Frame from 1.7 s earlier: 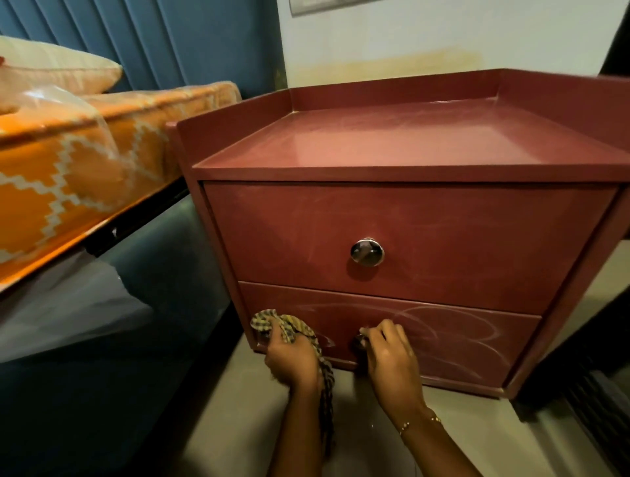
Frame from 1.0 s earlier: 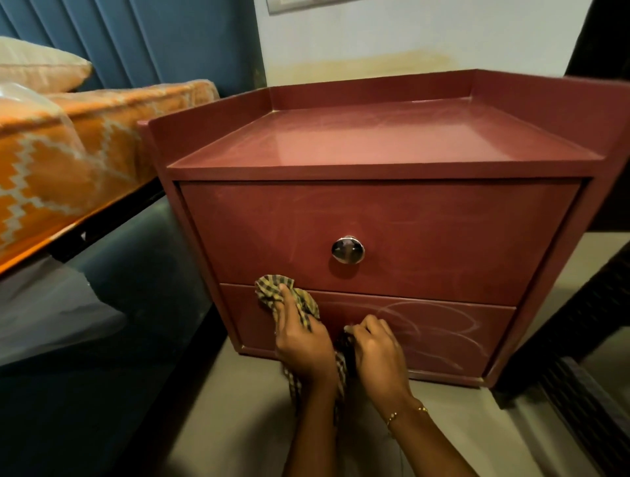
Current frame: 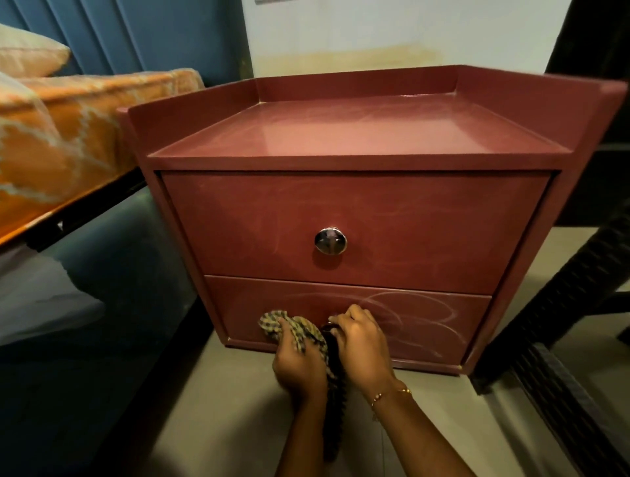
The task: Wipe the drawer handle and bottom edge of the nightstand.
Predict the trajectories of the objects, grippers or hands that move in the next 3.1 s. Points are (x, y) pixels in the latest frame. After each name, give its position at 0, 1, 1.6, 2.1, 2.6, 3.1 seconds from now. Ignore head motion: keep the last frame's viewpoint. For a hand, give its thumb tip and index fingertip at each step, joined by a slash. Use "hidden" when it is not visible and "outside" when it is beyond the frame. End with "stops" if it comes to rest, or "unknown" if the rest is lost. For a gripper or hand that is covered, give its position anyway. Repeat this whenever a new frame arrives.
yellow and black checkered cloth: (307, 341) (298, 367) (254, 329) (247, 328) (254, 321) (277, 328)
left hand: (308, 336)/(286, 312) (306, 372)/(301, 346) (256, 325)/(240, 301) (239, 325)/(224, 293) (259, 324)/(245, 290) (279, 335)/(273, 299)
right hand: (336, 329)/(331, 323) (337, 321)/(330, 313) (330, 326)/(326, 304) (330, 327)/(328, 311) (335, 327)/(329, 322) (344, 321)/(331, 312)

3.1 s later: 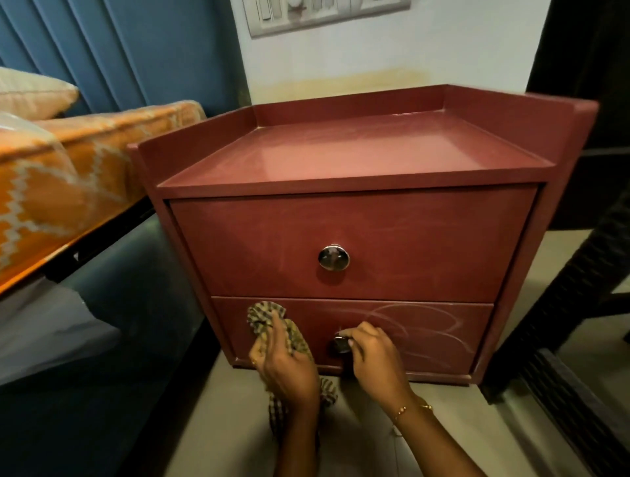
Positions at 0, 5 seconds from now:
yellow and black checkered cloth: (285, 346) (415, 422)
left hand: (288, 354)/(279, 317) (402, 373)/(395, 373)
right hand: (351, 337)/(338, 327) (424, 378)/(427, 362)

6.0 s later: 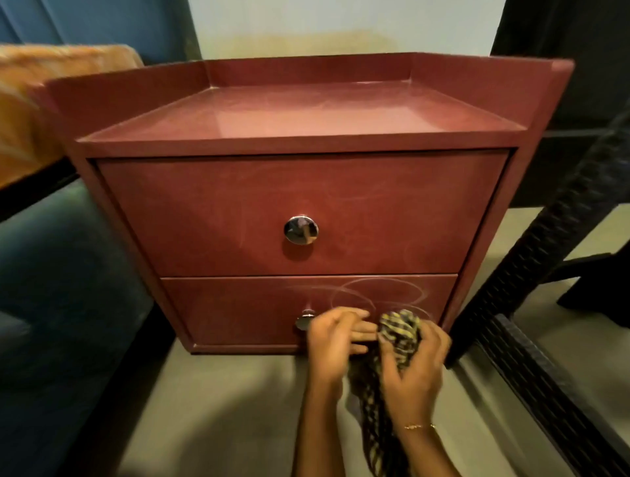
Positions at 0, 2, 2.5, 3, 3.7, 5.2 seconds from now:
yellow and black checkered cloth: (389, 366) (378, 349) (363, 355) (368, 342) (394, 342) (356, 328)
right hand: (386, 333)/(411, 318) (367, 295)/(370, 285) (351, 302)/(348, 298) (371, 282)/(369, 274) (397, 305)/(397, 302) (366, 284)/(368, 289)

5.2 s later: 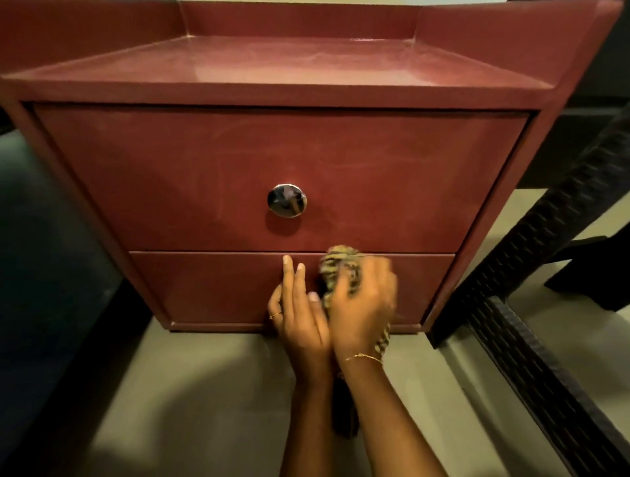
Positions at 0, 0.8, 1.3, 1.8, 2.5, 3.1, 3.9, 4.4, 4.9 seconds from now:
yellow and black checkered cloth: (345, 310) (358, 351) (364, 360) (371, 371) (439, 331) (441, 373) (424, 352) (455, 338) (391, 330)
left hand: (307, 287)/(296, 263) (317, 310)/(311, 306) (285, 280)/(278, 298) (293, 306)/(272, 302) (374, 310)/(324, 274) (351, 323)/(303, 278) (315, 324)/(301, 274) (303, 347)/(300, 297) (306, 349)/(301, 304)
right hand: (357, 262)/(359, 268) (392, 324)/(387, 328) unknown

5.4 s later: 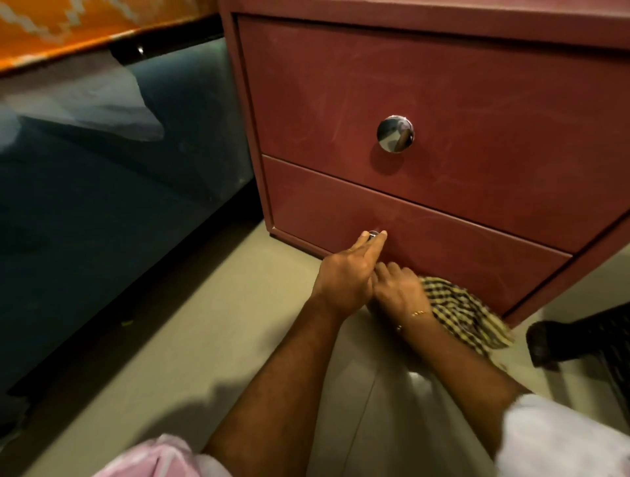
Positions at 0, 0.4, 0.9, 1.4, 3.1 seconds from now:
yellow and black checkered cloth: (455, 313) (524, 344) (514, 343) (513, 342) hidden
left hand: (361, 283)/(377, 244) (361, 284)/(377, 243) (390, 273)/(384, 220) (397, 259)/(391, 221) unknown
right hand: (379, 286)/(382, 288) (463, 317)/(462, 323) (532, 297)/(527, 281) (536, 284)/(534, 268) unknown

